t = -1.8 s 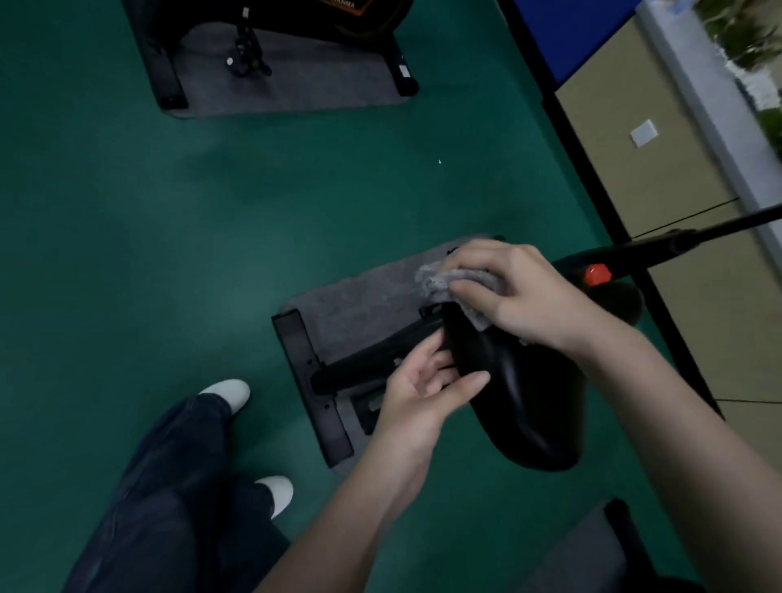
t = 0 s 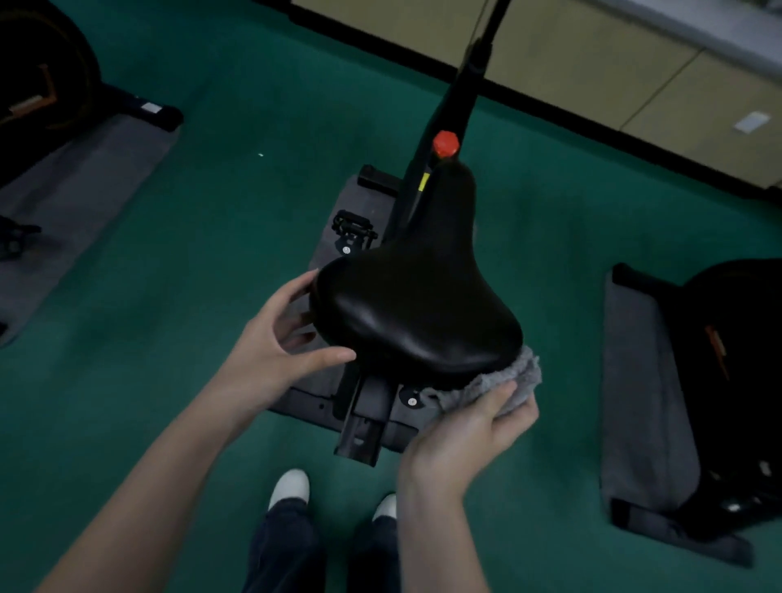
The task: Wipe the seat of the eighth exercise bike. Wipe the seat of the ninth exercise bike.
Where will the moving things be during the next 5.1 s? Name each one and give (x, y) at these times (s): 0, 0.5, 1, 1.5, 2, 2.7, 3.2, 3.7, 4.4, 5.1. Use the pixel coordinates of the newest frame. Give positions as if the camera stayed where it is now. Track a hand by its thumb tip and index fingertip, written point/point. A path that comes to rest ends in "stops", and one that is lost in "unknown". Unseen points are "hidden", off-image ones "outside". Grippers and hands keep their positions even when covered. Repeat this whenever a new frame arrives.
gray rag: hidden hidden (512, 382) (572, 376) outside outside outside outside outside outside
left hand: (362, 364)/(333, 275) (323, 343)/(328, 274) (335, 337)/(330, 275) (309, 338)/(315, 278) (604, 465)/(588, 372) outside outside outside outside outside

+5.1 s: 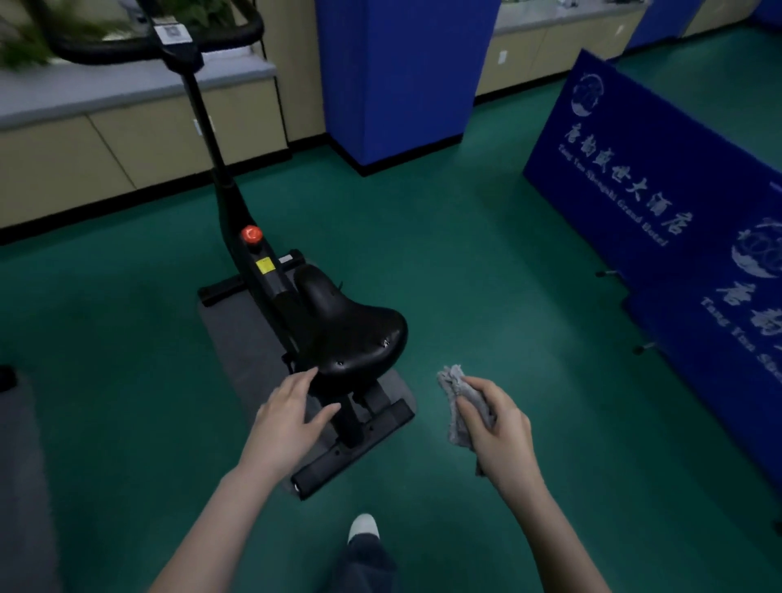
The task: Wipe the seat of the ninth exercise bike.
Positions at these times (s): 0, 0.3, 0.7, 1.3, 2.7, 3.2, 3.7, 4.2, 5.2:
gray rag: (462, 405) (429, 351) (404, 304) (304, 329) (327, 273) (363, 305) (400, 312) (414, 327) (373, 322)
left hand: (336, 400)/(314, 363) (331, 366)/(303, 339) (330, 352)/(305, 343) (301, 357)/(305, 343) (319, 321)/(305, 300) (317, 325)/(313, 321) (346, 363)/(300, 348) (359, 383)/(301, 349) (357, 382)/(301, 349)
right hand: (460, 398)/(455, 384) (426, 349)/(420, 335) (406, 309)/(396, 298) (315, 327)/(302, 331) (318, 264)/(309, 270) (368, 313)/(357, 304) (398, 312)/(391, 305) (410, 331)/(407, 316) (381, 327)/(374, 311)

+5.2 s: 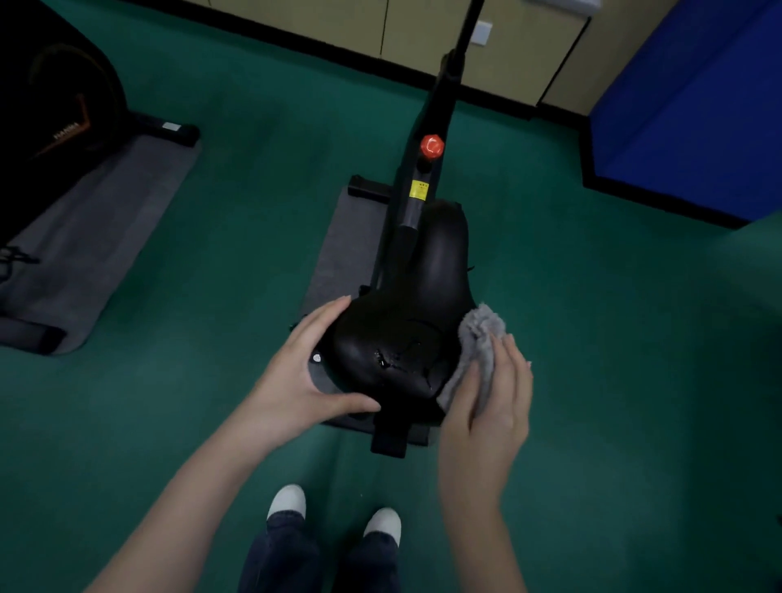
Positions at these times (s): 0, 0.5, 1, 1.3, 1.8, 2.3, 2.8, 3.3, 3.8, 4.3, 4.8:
gray rag: (474, 348) (406, 315) (374, 327) (405, 352) (364, 359) (322, 372) (354, 419) (320, 316) (424, 345) (509, 406) (477, 426)
left hand: (380, 409)/(357, 298) (382, 417)/(325, 318) (389, 415)/(322, 329) (388, 409)/(319, 329) (394, 408)/(319, 338) (413, 416)/(385, 384) (445, 419)/(414, 401) (443, 417)/(406, 381) (444, 419)/(361, 358) (388, 416)/(327, 316) (366, 406)/(339, 320)
right hand: (480, 366)/(488, 334) (411, 335)/(405, 298) (364, 355)/(369, 312) (408, 364)/(395, 331) (380, 372)/(355, 352) (325, 382)/(317, 378) (375, 428)/(368, 424) (305, 315)/(302, 314) (440, 364)/(425, 337) (504, 412)/(530, 389) unknown

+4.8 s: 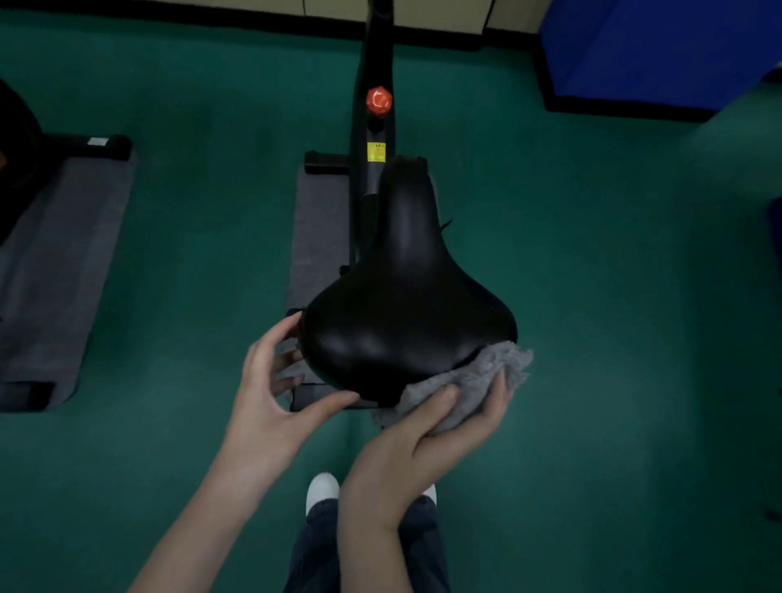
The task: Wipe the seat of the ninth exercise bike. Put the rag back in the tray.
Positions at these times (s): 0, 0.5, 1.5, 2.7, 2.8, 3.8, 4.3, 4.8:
gray rag: (483, 388) (459, 410) outside outside outside outside outside outside
left hand: (361, 400)/(311, 315) (342, 394)/(310, 314) outside outside outside outside outside outside

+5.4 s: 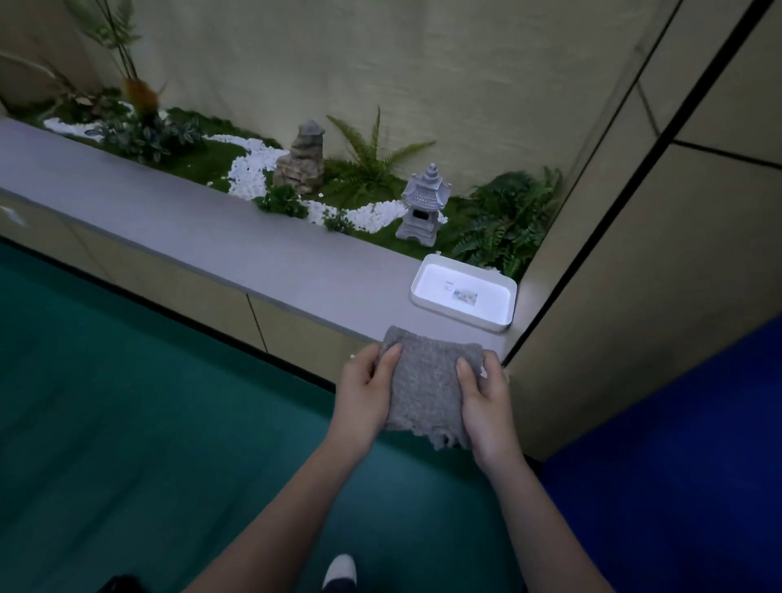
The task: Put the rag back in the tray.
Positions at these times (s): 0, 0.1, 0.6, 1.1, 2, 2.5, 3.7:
gray rag: (428, 386) (427, 358) (450, 264) (466, 231) (488, 238) (456, 275) (459, 292)
left hand: (396, 344)/(399, 376) (399, 314)/(397, 341) (440, 234)/(434, 257) (462, 203)/(466, 210) (439, 238)/(439, 238) (426, 276)/(421, 268) (430, 284)/(418, 271)
right hand: (460, 358)/(455, 361) (458, 332)/(449, 339) (459, 266)/(450, 267) (481, 224)/(463, 238) (494, 235)/(491, 236) (465, 270)/(463, 271) (463, 300)/(475, 291)

